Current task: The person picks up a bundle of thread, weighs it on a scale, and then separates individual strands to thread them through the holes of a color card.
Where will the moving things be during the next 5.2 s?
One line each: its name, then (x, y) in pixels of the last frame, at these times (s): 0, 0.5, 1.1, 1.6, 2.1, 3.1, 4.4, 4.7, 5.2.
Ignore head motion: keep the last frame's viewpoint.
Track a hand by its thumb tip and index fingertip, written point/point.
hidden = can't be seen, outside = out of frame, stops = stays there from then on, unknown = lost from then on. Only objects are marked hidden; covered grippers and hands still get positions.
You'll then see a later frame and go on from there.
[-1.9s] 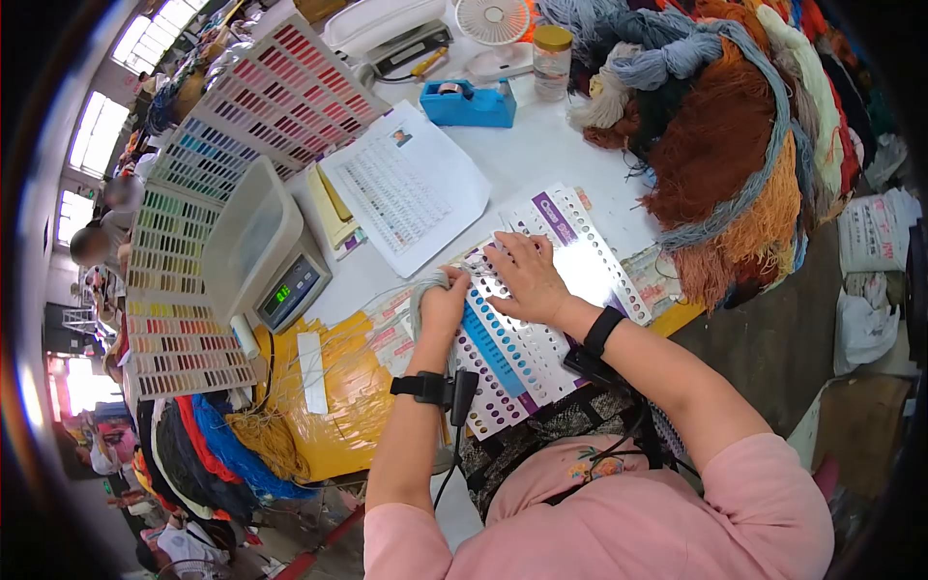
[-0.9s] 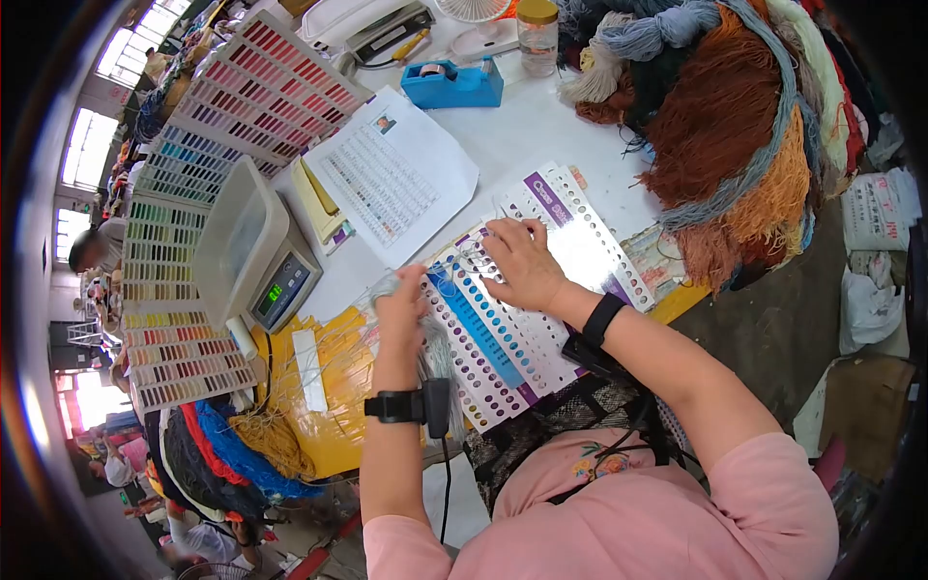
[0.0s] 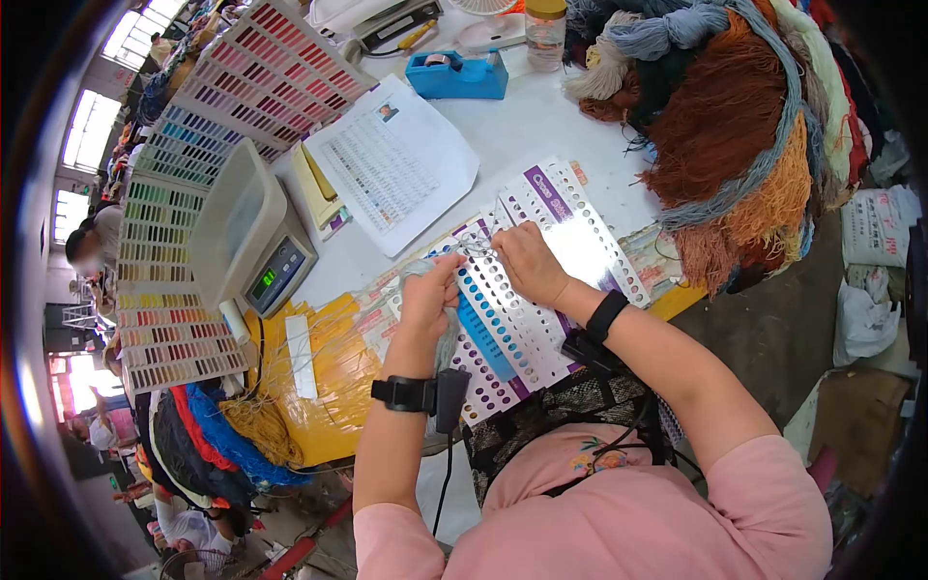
grey thread bundle: (439, 322) (423, 345) (308, 400) (384, 263) (389, 315) (344, 353) (407, 239) (414, 240) (403, 247)
white and purple perforated color cards: (518, 310) (509, 311) (490, 313) (495, 307) (496, 303) (491, 306) (507, 301) stops
left hand: (454, 253)/(461, 263) (388, 270)/(396, 274) (236, 331)/(240, 324) (427, 258)/(424, 255) (383, 246)/(387, 246) (319, 279)/(315, 275) (446, 236)/(445, 232) (456, 251)/(447, 238) (439, 249)/(434, 251)
right hand: (503, 251)/(497, 245) (487, 278)/(483, 239) (488, 277)/(479, 237) (487, 276)/(478, 238) (488, 276)/(479, 237) stops

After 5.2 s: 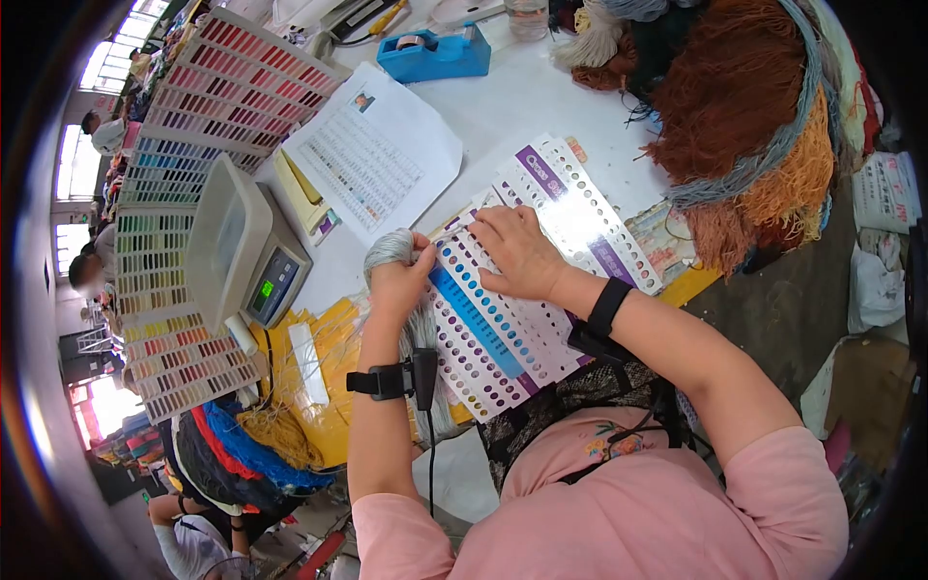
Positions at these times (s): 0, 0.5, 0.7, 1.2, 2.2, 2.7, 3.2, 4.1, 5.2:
grey thread bundle: (392, 251) (361, 353) (367, 353) (417, 321) (428, 312) (427, 318) (435, 308) (416, 244) (406, 243)
left hand: (430, 249)/(425, 250) (350, 304)/(351, 309) (339, 312)/(340, 317) (426, 248)/(430, 251) (434, 244)/(438, 239) (442, 243)/(444, 243) (448, 238)/(450, 241) (450, 242)/(448, 240) (448, 250)/(442, 248)
right hand: (486, 271)/(477, 228) (485, 271)/(476, 229) (486, 271)/(476, 230) (485, 271)/(475, 230) (484, 258)/(477, 222) (479, 228)/(476, 224) (480, 239)/(471, 231) (478, 235)/(479, 232) (477, 231)/(475, 221)

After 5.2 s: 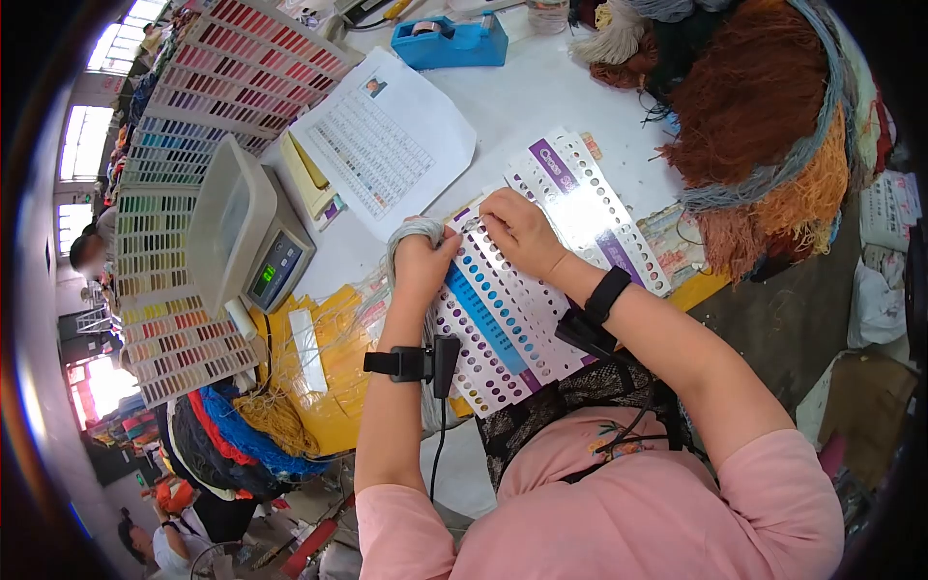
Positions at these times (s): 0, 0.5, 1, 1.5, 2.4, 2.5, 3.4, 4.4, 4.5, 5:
grey thread bundle: (413, 232) (340, 391) (508, 506) (505, 496) (496, 476) (496, 480) (366, 294) (361, 253) (375, 257) (313, 437)
left hand: (457, 241)/(450, 240) (258, 349)/(271, 343) (582, 503)/(609, 482) (618, 479)/(650, 475) (592, 467)/(621, 458) (594, 471)/(621, 462) (410, 287)/(415, 282) (389, 237)/(388, 233) (409, 248)/(411, 252) (228, 410)/(230, 397)
right hand: (488, 223)/(486, 213) (484, 236)/(480, 213) outside outside (304, 144)/(317, 130) (305, 150)/(317, 135) (482, 215)/(474, 213) (488, 253)/(479, 254) (488, 253)/(478, 255) (482, 285)/(458, 273)

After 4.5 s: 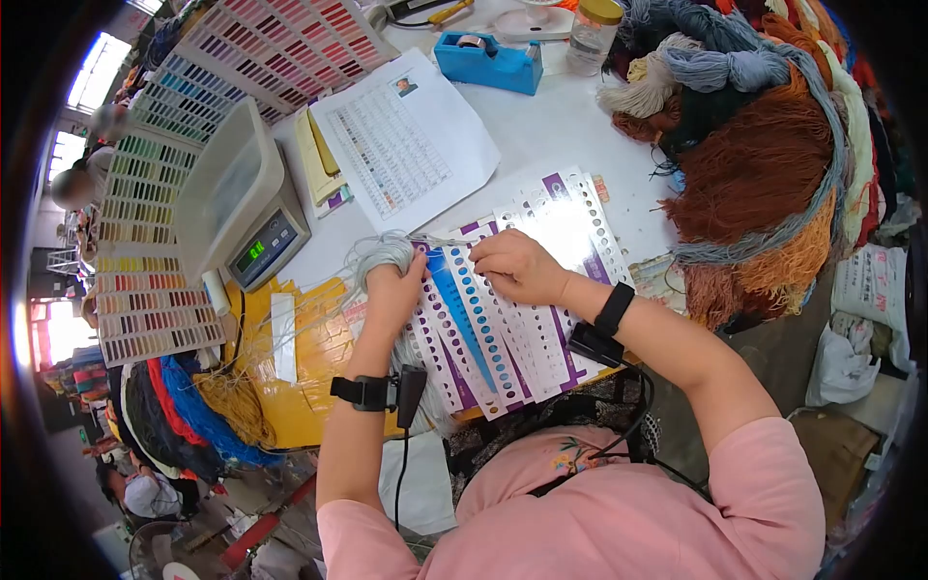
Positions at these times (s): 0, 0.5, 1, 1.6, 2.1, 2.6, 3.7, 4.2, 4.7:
grey thread bundle: (380, 255) (283, 428) (374, 356) (385, 361) (333, 392) (421, 265) (426, 271) (490, 256) (467, 274)
left hand: (416, 253)/(416, 257) (196, 386)/(201, 372) (416, 344)/(413, 345) (418, 351)/(420, 361) (251, 296)/(279, 283) (464, 257)/(471, 262) (458, 280)/(454, 293) (523, 260)/(514, 266) (515, 271)/(509, 283)
right hand: (494, 272)/(484, 271) (484, 301)/(463, 286) (462, 355)/(439, 337) (458, 336)/(440, 322) (550, 176)/(533, 173) (558, 178)/(537, 179) (570, 173)/(554, 170) (551, 242)/(541, 234) (540, 277)/(529, 260)

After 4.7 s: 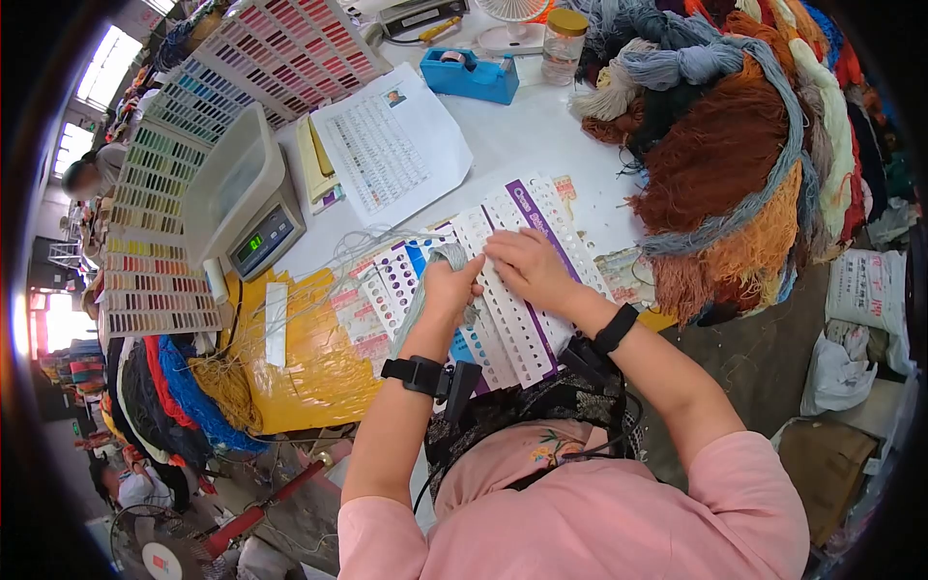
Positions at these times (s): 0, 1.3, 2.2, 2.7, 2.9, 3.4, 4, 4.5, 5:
grey thread bundle: (439, 261) (446, 415) (455, 408) (456, 411) (422, 433) (402, 403) (410, 391) (406, 381) (385, 333)
single grey thread strand: hidden hidden hidden hidden hidden hidden hidden (426, 350) (542, 147)
left hand: (482, 259)/(478, 271) (524, 417)/(529, 406) (526, 398)/(542, 385) (536, 426)/(549, 411) (448, 446)/(465, 431) (357, 375)/(421, 348) (365, 359)/(434, 333) (367, 338)/(392, 333) (363, 264)/(376, 258)
right hand: (504, 262)/(494, 247) (477, 160)/(454, 164) (433, 274)/(422, 263) (423, 251)/(416, 245) (455, 241)/(446, 244) (419, 383)/(420, 384) (421, 376)/(419, 381) (450, 331)/(444, 337) (536, 150)/(536, 153)

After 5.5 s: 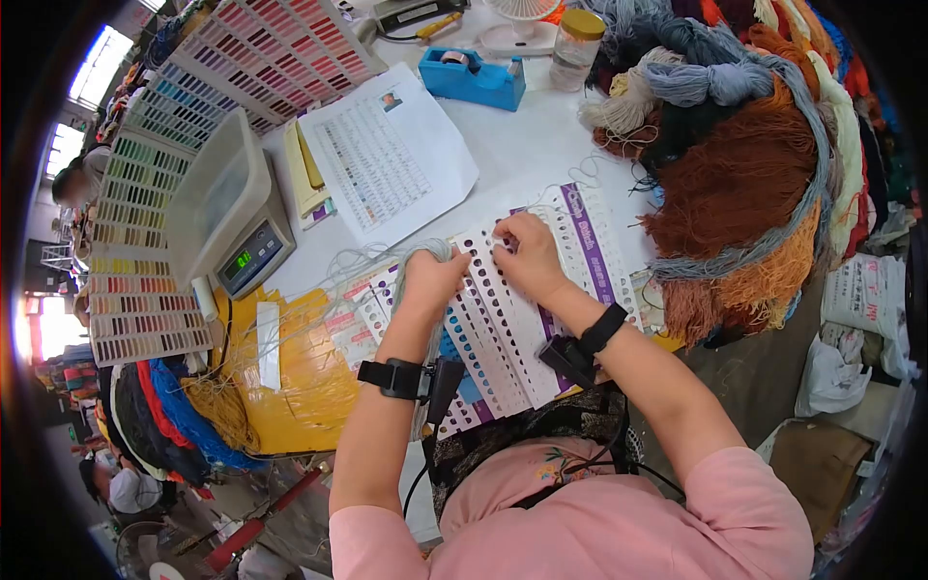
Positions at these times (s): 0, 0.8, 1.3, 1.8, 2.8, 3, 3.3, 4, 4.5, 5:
grey thread bundle: (426, 254) (433, 338) (284, 389) (397, 374) (410, 387) (395, 416) (317, 407) (430, 251) (428, 248) (440, 242)
white and purple perforated color cards: (500, 309) (509, 317) (491, 323) (478, 363) (478, 363) (478, 363) (478, 363) (501, 310) (510, 308) (520, 311)
single grey thread strand: (503, 232) (471, 247) (390, 266) (337, 316) hidden hidden hidden hidden hidden hidden
single grey thread strand: hidden hidden hidden hidden (421, 338) (431, 315) (689, 153) (520, 185) stops
left hand: (468, 259)/(465, 264) (430, 249)/(441, 245) (209, 317)/(213, 316) (349, 325)/(406, 308) (380, 328)/(407, 329) (347, 347)/(352, 363) (262, 353)/(275, 343) (472, 246)/(476, 248) (473, 242)/(474, 257) (482, 243)/(483, 256)
right hand: (495, 253)/(496, 239) (489, 254)/(480, 246) (476, 277)/(474, 241) (404, 351)/(408, 354) (437, 331)/(429, 334) (514, 263)/(501, 273) (744, 60)/(740, 63) (492, 258)/(504, 244) (501, 254)/(510, 240) (493, 269)/(493, 237)

